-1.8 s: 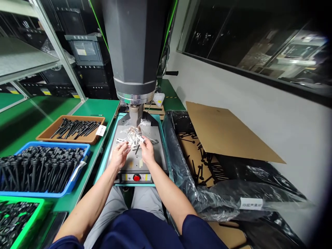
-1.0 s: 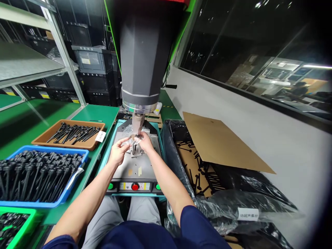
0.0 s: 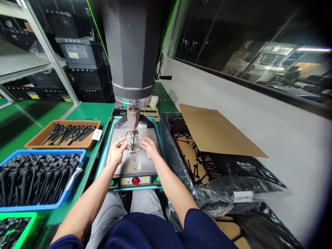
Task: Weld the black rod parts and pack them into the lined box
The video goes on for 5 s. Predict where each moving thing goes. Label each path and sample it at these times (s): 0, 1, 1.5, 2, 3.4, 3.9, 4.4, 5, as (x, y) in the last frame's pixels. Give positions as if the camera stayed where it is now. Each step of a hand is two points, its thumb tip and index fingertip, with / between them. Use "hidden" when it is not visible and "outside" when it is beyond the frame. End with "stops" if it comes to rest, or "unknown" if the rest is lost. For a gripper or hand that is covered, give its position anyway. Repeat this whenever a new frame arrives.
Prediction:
black plastic rod with head: (133, 140) (133, 140) (133, 140) (133, 140) (132, 140) (137, 148) (130, 163) (102, 172)
left hand: (129, 143)/(126, 139) (110, 179)/(104, 171) (108, 182)/(104, 172) (112, 169)/(112, 164) (127, 138)/(125, 137) (127, 141)/(125, 139) (121, 159)/(119, 157) (107, 177)/(108, 177)
right hand: (141, 142)/(141, 138) (160, 177)/(165, 167) (160, 180)/(165, 168) (160, 175)/(163, 168) (133, 133)/(132, 130) (133, 143)/(136, 141) (128, 160)/(133, 157) (103, 176)/(105, 167)

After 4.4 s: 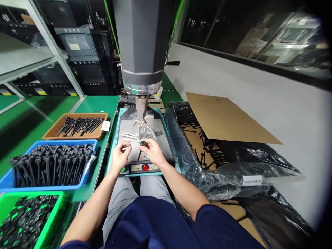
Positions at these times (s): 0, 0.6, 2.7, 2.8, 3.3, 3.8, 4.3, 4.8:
black plastic rod with head: (141, 150) (119, 157) hidden hidden hidden hidden hidden hidden
black plastic rod with head: hidden hidden hidden hidden hidden hidden (155, 174) (144, 171)
small black plastic cap: hidden hidden hidden (38, 206) (119, 189) (134, 173) (139, 165) (141, 166)
left hand: (132, 147)/(130, 146) (120, 163)/(121, 162) unknown
right hand: (139, 148)/(143, 145) (117, 161)/(118, 153) unknown

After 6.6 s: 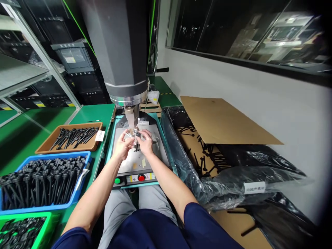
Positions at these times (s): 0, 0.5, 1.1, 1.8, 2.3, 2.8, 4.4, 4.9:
clear plastic film: (132, 135) (134, 136) (137, 137) (139, 138) (142, 137) (142, 137) (138, 138) (134, 137)
left hand: (134, 137)/(128, 130) (134, 135)/(128, 129) (136, 138)/(130, 131) (137, 140)/(129, 134) (117, 176)/(108, 167) (116, 180)/(109, 170) (135, 140)/(133, 141) (131, 137)/(129, 137)
right hand: (137, 136)/(138, 133) (135, 131)/(134, 127) (138, 131)/(137, 127) (142, 149)/(139, 147) (168, 175)/(171, 165) (165, 173)/(171, 167) (138, 139)/(141, 131) (133, 131)/(134, 128)

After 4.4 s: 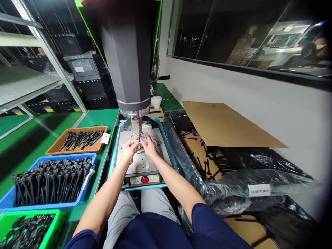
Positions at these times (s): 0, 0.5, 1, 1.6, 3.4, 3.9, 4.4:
black plastic rod with head: (140, 142) (139, 142) (133, 151) (125, 166) hidden hidden hidden
small black plastic cap: hidden hidden hidden hidden hidden (16, 238) (112, 187)
left hand: (139, 141)/(137, 142) (136, 139)/(134, 139) (132, 139)/(130, 140) (127, 170)/(126, 166) outside (23, 238)/(22, 234) (111, 191)/(110, 184)
right hand: (142, 141)/(144, 133) (137, 133)/(138, 131) unknown

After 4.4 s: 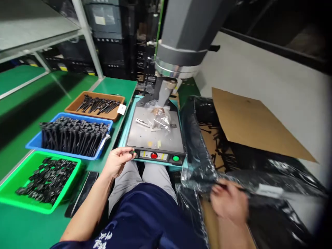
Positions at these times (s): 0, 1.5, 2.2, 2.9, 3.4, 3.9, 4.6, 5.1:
black plastic rod with head: hidden (164, 159) (163, 123) (163, 120) (159, 118) (157, 118) (160, 118) (160, 118)
small black plastic cap: (132, 152) (161, 147) (164, 118) (163, 110) stops
clear plastic film: (158, 118) (158, 118) (160, 116) (158, 111) (158, 112) (157, 112) (158, 112) (157, 109)
left hand: (131, 156)/(130, 150) (157, 146)/(156, 140) (159, 114)/(155, 113) (157, 110)/(151, 104) (154, 106)/(150, 101) (158, 110)/(152, 104) (159, 112)/(151, 107) (149, 120)/(141, 115)

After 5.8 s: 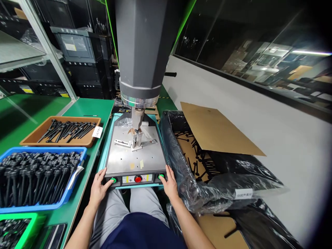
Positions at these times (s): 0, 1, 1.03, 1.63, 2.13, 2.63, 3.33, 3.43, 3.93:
black plastic rod with head: (136, 139) (136, 139) (136, 139) (136, 139) (136, 141) (137, 168) (95, 178) (61, 188) hidden
small black plastic cap: hidden hidden hidden hidden hidden (137, 154) (99, 169) (69, 174) hidden
clear plastic film: (134, 131) (136, 133) (136, 133) (134, 133) (131, 131) (131, 137) (123, 146) stops
left hand: (111, 180)/(107, 168) (137, 136)/(136, 141) (138, 136)/(136, 141) (138, 136)/(136, 139) (132, 133)/(131, 135) (128, 139)/(127, 142) (98, 182)/(96, 181) (72, 185)/(72, 182) (5, 196)/(2, 197)
right hand: (162, 176)/(166, 165) (163, 167)/(161, 163) (161, 165)/(159, 162) (142, 140)/(142, 133) (136, 131)/(135, 128) (134, 156)/(137, 154) (101, 178)/(108, 162) (102, 177)/(107, 163) (116, 178)/(119, 170)

